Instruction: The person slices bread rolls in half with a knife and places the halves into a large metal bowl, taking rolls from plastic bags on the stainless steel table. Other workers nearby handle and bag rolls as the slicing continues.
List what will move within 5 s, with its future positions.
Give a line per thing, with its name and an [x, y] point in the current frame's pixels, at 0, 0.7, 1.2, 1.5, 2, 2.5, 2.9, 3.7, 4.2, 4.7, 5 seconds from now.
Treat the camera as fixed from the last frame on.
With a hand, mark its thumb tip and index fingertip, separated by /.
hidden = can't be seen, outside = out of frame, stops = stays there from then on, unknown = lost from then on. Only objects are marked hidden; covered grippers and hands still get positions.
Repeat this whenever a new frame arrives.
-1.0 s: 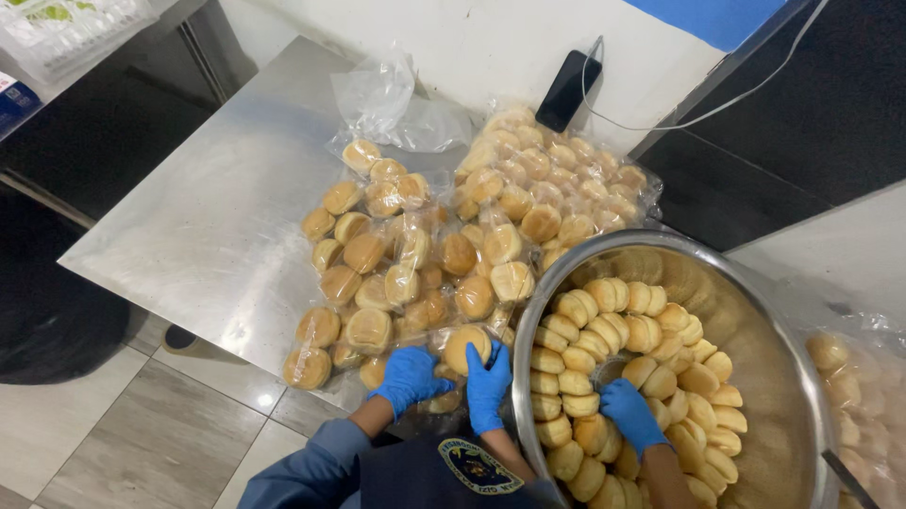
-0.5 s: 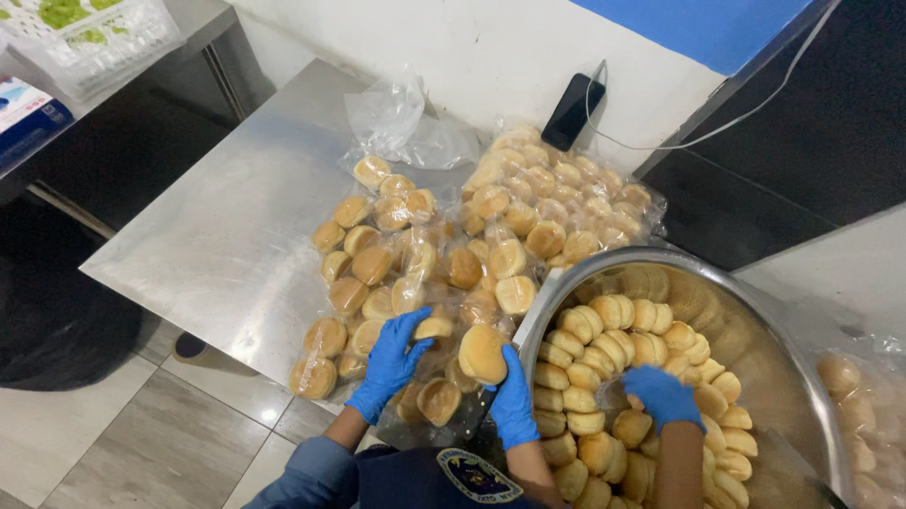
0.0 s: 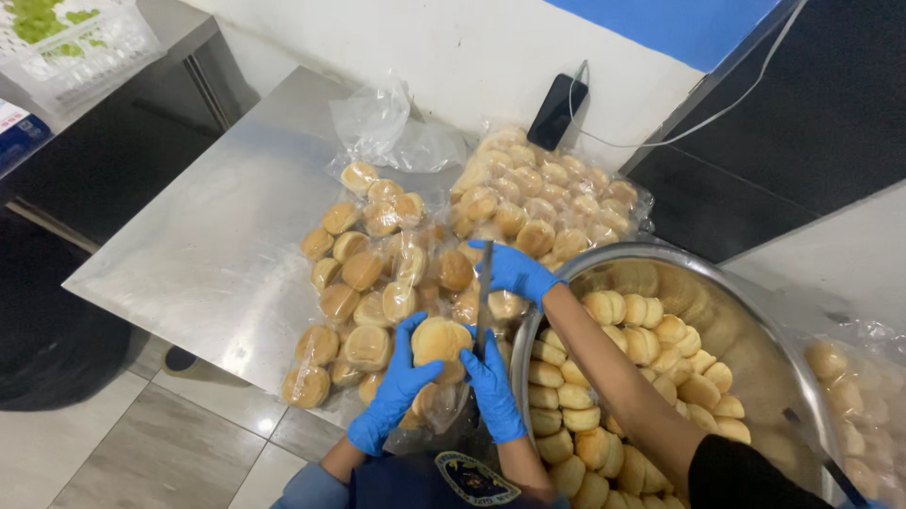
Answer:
black-handled knife: [484, 297] [425, 359] [432, 372] [440, 379] [453, 347] [464, 360] [476, 333] [614, 402] [636, 396] [613, 392] [619, 411]
pair of bread rolls: [440, 348] [380, 352] [386, 353] [388, 333] [435, 338] [455, 335] [494, 348] [610, 379] [614, 397] [594, 409] [617, 405]
left hand: [438, 357]/[424, 320] [346, 347]/[380, 317] [370, 363]/[405, 315] [356, 333]/[391, 296] [417, 338]/[426, 299] [441, 334]/[449, 295] [485, 358]/[489, 308] [623, 382]/[606, 344] [607, 419]/[600, 381] [589, 425]/[592, 395] [588, 395]/[595, 369]
right hand: [463, 353]/[466, 329] [447, 404]/[450, 379] [445, 408]/[452, 385] [463, 424]/[471, 397] [468, 409]/[475, 389] [477, 413]/[485, 394] [480, 416]/[487, 404] [601, 396]/[605, 384] [615, 405]/[619, 396] [597, 415]/[611, 407] [611, 412]/[624, 402]

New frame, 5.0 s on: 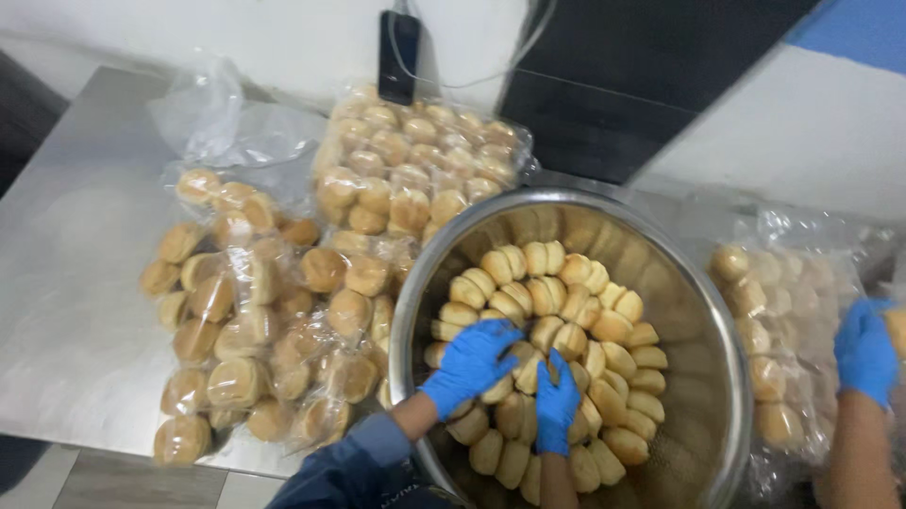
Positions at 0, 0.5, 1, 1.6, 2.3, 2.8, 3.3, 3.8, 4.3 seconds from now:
black-handled knife: [546, 359] [466, 289] [417, 309] [378, 304] [417, 258] [421, 283] [425, 230] [432, 279] [447, 300]
clear plastic bag of rolls: [335, 339] [347, 332] [342, 339] [320, 350] [322, 337] [329, 372] [336, 365] [347, 345] [359, 345]
left hand: [498, 360]/[502, 331] [373, 330]/[353, 285] [380, 347]/[371, 324] [372, 360]/[361, 363] [377, 375]/[378, 347] [363, 366]/[359, 336] [338, 371]/[343, 358] [363, 353]/[359, 326] [358, 318]/[349, 322]
right hand: [538, 362]/[550, 349] [433, 315]/[434, 295] [395, 340]/[395, 330] [380, 360]/[392, 347] [409, 318]/[412, 321] [405, 287]/[412, 290] [418, 264]/[429, 261] [417, 268]/[420, 284] [445, 275]/[446, 290]

